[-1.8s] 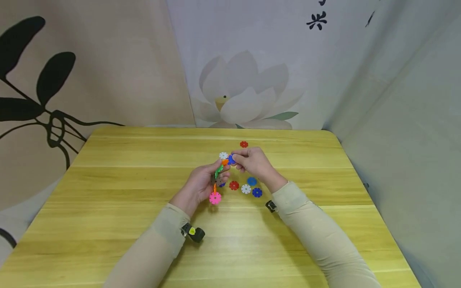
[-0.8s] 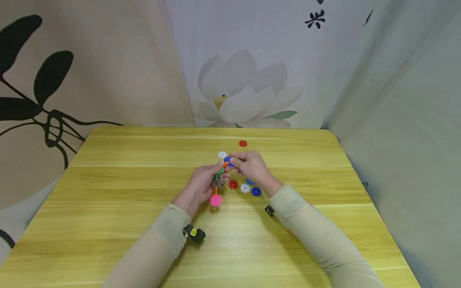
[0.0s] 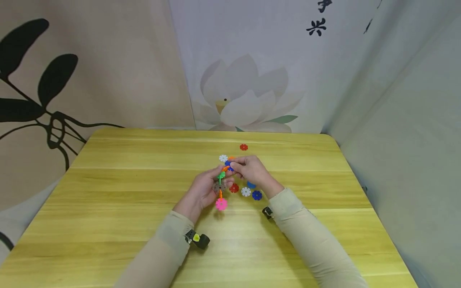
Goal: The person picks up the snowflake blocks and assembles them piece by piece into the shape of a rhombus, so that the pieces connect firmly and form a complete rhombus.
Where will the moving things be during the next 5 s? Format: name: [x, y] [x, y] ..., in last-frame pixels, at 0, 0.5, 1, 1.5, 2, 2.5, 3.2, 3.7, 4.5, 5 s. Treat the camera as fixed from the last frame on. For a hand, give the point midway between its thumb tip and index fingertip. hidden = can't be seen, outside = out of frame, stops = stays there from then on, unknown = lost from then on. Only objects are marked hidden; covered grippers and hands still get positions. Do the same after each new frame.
light blue snowflake block: [251, 185] [251, 185] [254, 183] [240, 156] [239, 160] [237, 159] [234, 161] [233, 163] [234, 159] [231, 163]
left hand: [223, 166] [216, 165] [215, 158] [220, 159] [222, 161] [223, 164] [223, 164] [223, 167] stops
right hand: [225, 164] [237, 171] [247, 184] [238, 155] [236, 159] [232, 158] [230, 159] [229, 163] stops

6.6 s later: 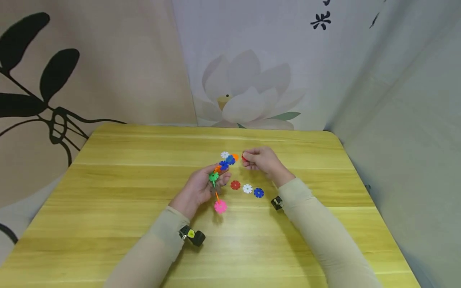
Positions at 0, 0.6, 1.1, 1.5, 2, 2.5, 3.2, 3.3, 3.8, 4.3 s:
multicolored snowflake block chain: [214, 177] [216, 178] [214, 188] [214, 189] [214, 189] [211, 185] [212, 184] [212, 183] [215, 185] [208, 184]
dark blue snowflake block: [224, 166] [225, 167] [224, 176] [224, 179] [223, 176] [217, 171] [215, 169] [215, 168] [217, 171] [210, 170]
light blue snowflake block: [228, 160] [230, 161] [229, 171] [229, 173] hidden hidden hidden hidden hidden hidden
red snowflake block: [244, 158] [238, 155] [234, 163] [234, 166] [231, 162] [221, 156] [215, 155] [213, 155] [215, 156] [211, 153]
red snowflake block: [236, 185] [236, 185] [236, 185] [236, 185] [236, 185] [234, 185] [234, 178] [234, 177] [229, 168] [230, 165]
left hand: [218, 165] [220, 165] [226, 169] [228, 171] [225, 165] [217, 160] [212, 157] [211, 157] [209, 156] [208, 152]
right hand: [238, 154] [233, 152] [230, 160] [228, 164] [228, 156] [228, 184] [230, 185] [230, 177] [227, 168] [227, 163]

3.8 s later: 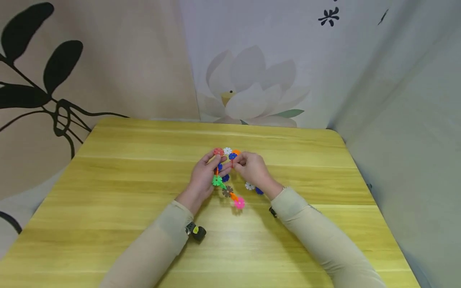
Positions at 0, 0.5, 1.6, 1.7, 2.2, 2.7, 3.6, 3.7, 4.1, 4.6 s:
dark blue snowflake block: [220, 167] [213, 166] [214, 167] [215, 167] [217, 168] [217, 171] [218, 172] [214, 172] stops
red snowflake block: [233, 164] [233, 162] [221, 156] [222, 156] [222, 158] [223, 159] [222, 161] stops
right hand: [230, 165] [229, 159] [220, 161] [220, 161] [221, 165] [221, 165] [222, 163] [225, 162] [240, 179] [239, 180]

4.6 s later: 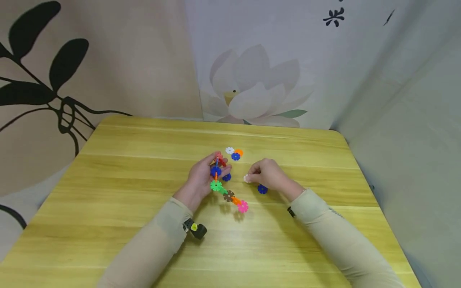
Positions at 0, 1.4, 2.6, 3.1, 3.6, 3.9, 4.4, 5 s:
multicolored snowflake block chain: [216, 186] [221, 183] [224, 181] [231, 184] [226, 179] [224, 180] [228, 181] [231, 182]
red snowflake block: [218, 156] [225, 153] [225, 151] [218, 153] [206, 151] [204, 151] [208, 151] [213, 150]
red snowflake block: [223, 162] [227, 159] [227, 156] [227, 159] [217, 155] [215, 155] [219, 156] [223, 156]
white snowflake block: [247, 178] [234, 164] [233, 161] [233, 163] [224, 158] [222, 157] [226, 158] [231, 159]
dark blue snowflake block: [263, 189] [263, 189] [263, 189] [263, 189] [263, 189] [263, 189] [260, 161] [240, 161]
left hand: [213, 152] [221, 150] [223, 149] [226, 152] [215, 148] [212, 148] [216, 148] [221, 147]
right hand: [242, 180] [230, 166] [229, 163] [230, 163] [253, 167] [256, 189] [256, 163] [237, 162]

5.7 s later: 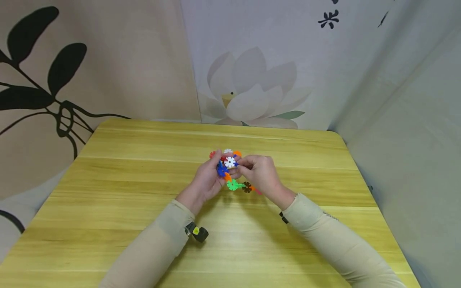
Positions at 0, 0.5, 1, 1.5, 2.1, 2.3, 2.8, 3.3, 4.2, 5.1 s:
multicolored snowflake block chain: [233, 185] [233, 185] [232, 182] [233, 183] [236, 183] [234, 183] [227, 185] [226, 185] stops
red snowflake block: [212, 154] [213, 155] [211, 152] [213, 153] [214, 155] [212, 154] [207, 154] [205, 154] stops
red snowflake block: [223, 158] [224, 159] [222, 156] [224, 157] [225, 158] [224, 158] [218, 158] [214, 161] stops
white snowflake block: [230, 162] [230, 163] [229, 159] [231, 160] [231, 161] [230, 162] [224, 161] [221, 163] stops
left hand: [222, 152] [223, 152] [220, 149] [222, 150] [223, 151] [223, 151] [216, 151] stops
right hand: [232, 166] [231, 166] [235, 161] [234, 163] [233, 164] [232, 164] [254, 152] [227, 160] [235, 166] [234, 166]

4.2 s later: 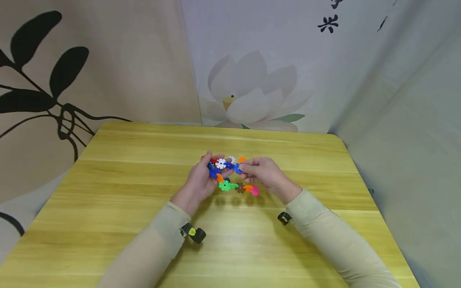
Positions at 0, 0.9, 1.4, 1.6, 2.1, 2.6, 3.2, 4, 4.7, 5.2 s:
multicolored snowflake block chain: [225, 186] [223, 187] [224, 187] [227, 187] [226, 188] [225, 188] [224, 189] [222, 185] [216, 185] [216, 181]
dark blue snowflake block: [215, 173] [215, 174] [217, 174] [219, 175] [217, 175] [215, 175] [216, 176] [213, 175] [208, 174] [205, 171]
light blue snowflake block: [211, 166] [211, 167] [208, 165] [209, 166] hidden hidden [210, 166] [205, 165] [199, 164] [197, 162]
red snowflake block: [203, 158] [203, 158] [205, 158] [206, 160] [207, 160] [207, 159] [206, 160] [201, 158] [195, 158] [193, 157]
red snowflake block: [214, 161] [214, 162] [212, 162] [214, 163] hidden hidden [214, 163] [209, 161] [203, 160] [200, 157]
white snowflake block: [220, 163] [221, 164] [219, 159] [220, 160] [224, 166] [222, 165] [221, 162] [217, 160] [210, 158] [208, 155]
dark blue snowflake block: [229, 166] [229, 167] [229, 167] [231, 168] [231, 169] [230, 168] [229, 170] [226, 167] [219, 164] [217, 161]
dark blue snowflake block: [238, 168] [237, 169] [235, 169] [237, 169] [236, 172] [236, 170] [235, 172] [231, 170] [226, 167] [223, 163]
left hand: [213, 153] [213, 153] [227, 159] [228, 159] [222, 159] [220, 158] [227, 165] [223, 162] [215, 159] [212, 156]

